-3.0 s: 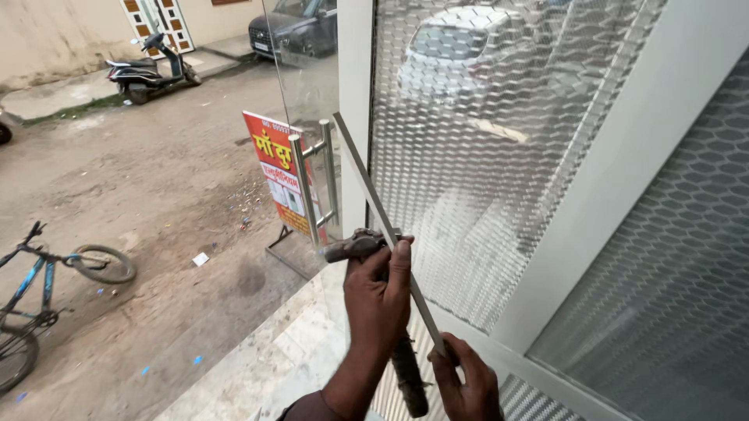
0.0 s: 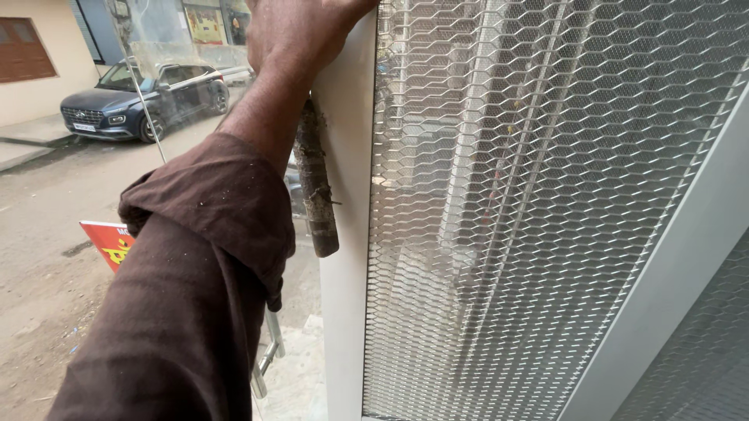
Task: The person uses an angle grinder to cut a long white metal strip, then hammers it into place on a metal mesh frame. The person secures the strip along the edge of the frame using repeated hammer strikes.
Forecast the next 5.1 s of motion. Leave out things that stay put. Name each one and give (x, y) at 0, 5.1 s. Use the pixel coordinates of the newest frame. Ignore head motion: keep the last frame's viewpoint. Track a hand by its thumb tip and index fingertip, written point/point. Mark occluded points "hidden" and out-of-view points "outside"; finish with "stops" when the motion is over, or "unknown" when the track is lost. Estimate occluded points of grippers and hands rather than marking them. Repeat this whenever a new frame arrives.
hammer with wooden handle: (309, 146) (373, 78)
right hand: (638, 47)/(622, 42) (344, 86)/(367, 24)

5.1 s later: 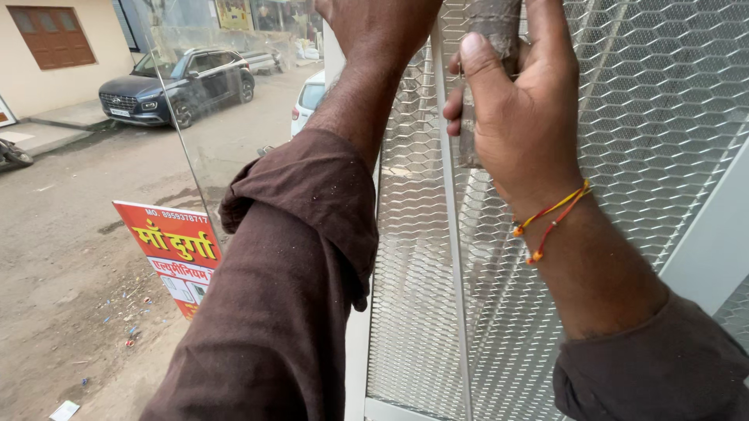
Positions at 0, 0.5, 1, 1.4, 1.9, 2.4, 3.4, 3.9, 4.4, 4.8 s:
hammer with wooden handle: (491, 35) (463, 39) (478, 30) (482, 17) (460, 28) (505, 26) (466, 42) (524, 16) (503, 52) (503, 57)
long white metal strip: hidden hidden (438, 212) (436, 209) (424, 211) (418, 204) (400, 191) (417, 189) (412, 188) (407, 187)
right hand: (463, 42)/outside (448, 46)/outside (458, 52)/outside (455, 35)/outside (448, 25)/outside (482, 41)/outside (457, 60)/outside (484, 30)/outside (472, 94)/(533, 28) (456, 107)/(517, 47)

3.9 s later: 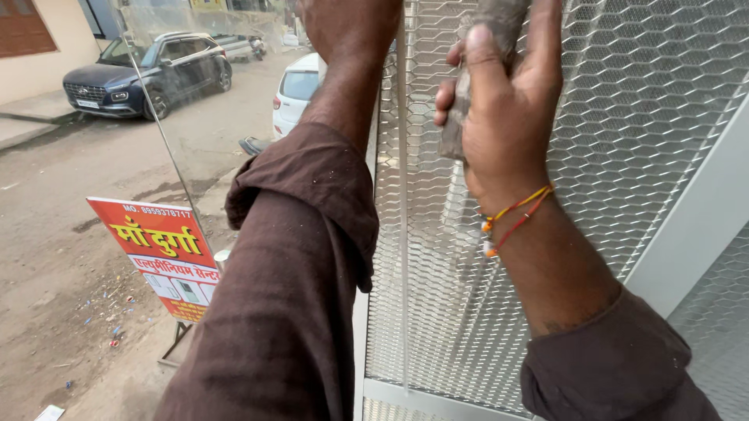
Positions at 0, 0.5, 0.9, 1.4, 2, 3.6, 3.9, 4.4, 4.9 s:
hammer with wooden handle: (499, 26) (480, 60) (480, 64) (428, 88) (410, 86) (438, 116) (463, 108) (438, 114) (478, 120)
long white metal strip: (404, 193) (398, 192) (393, 191) (374, 193) (375, 193) (393, 192) (387, 187) (396, 176) (391, 178)
right hand: (460, 40)/outside (452, 101)/(508, 36) (437, 113)/(494, 54) (409, 137)/(456, 68) (417, 119)/(465, 55) (439, 160)/(490, 102) (444, 159)/(487, 103) (427, 174)/(471, 118) (440, 175)/(485, 124)

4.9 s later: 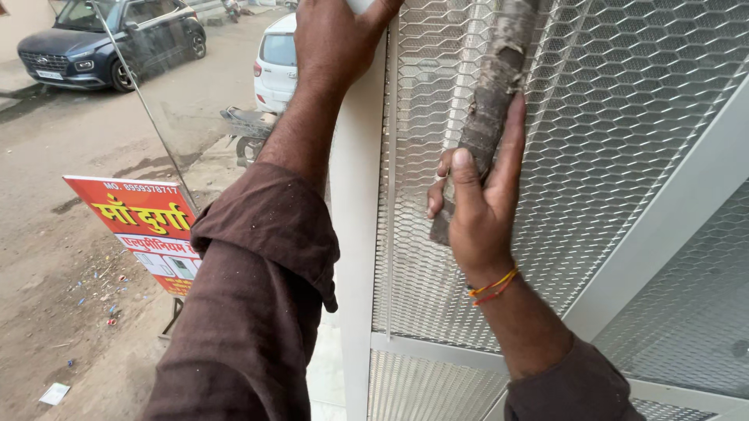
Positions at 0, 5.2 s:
hammer with wooden handle: (494, 94) (389, 407)
right hand: (449, 155)/(500, 97) (387, 390)/(379, 381)

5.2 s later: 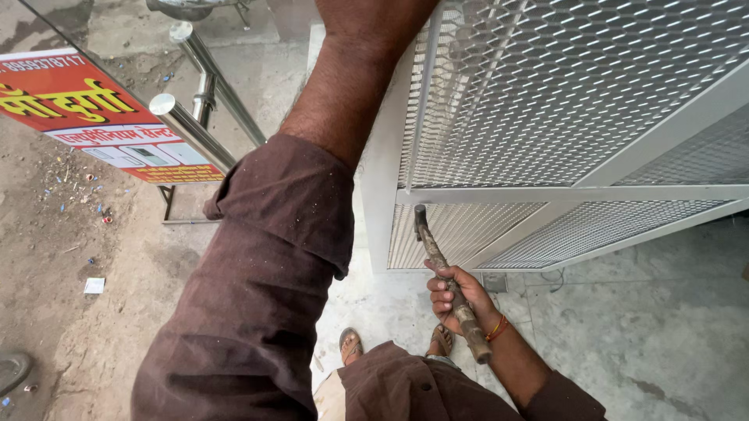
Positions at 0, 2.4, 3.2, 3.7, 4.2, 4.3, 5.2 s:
hammer with wooden handle: (448, 281) (435, 282) (438, 268) (451, 289) (557, 157) (561, 103) outside
long white metal strip: hidden hidden hidden (395, 1) outside outside outside
right hand: (442, 269)/(427, 263) (428, 269)/(410, 261) (435, 263)/(416, 251) (445, 276)/(436, 278) (537, 208)/(525, 157) (555, 172)/(559, 96) outside

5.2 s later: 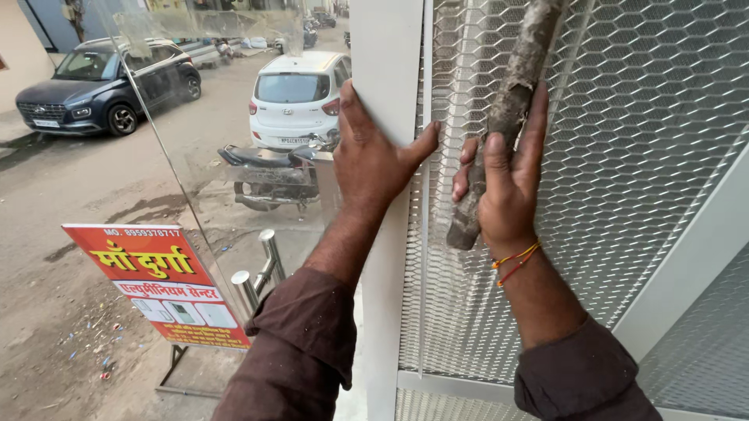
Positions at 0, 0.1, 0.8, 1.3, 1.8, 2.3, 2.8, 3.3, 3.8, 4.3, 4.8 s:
hammer with wooden handle: (511, 105) (484, 102) (511, 109) (483, 143) (488, 151) (464, 155) (502, 134) (461, 161) (506, 160) (474, 172) (494, 171)
left hand: (433, 130)/(342, 79) (435, 134)/(347, 87) (426, 128)/(344, 84) (426, 127)/(343, 82) (426, 125)/(357, 99) (429, 123)/(362, 97) (434, 125)/(365, 95) (427, 120)/(358, 90) (428, 115)/(356, 85) (414, 106)/(352, 81) (415, 102)/(359, 94)
right hand: (489, 144)/(533, 95) (473, 153)/(513, 100) (471, 165)/(505, 118) (468, 198)/(496, 149) (471, 210)/(504, 169) (467, 206)/(500, 163) (480, 161)/(516, 115) (465, 208)/(498, 159) (487, 209)/(523, 160) (469, 222)/(493, 174) (478, 217)/(510, 173)

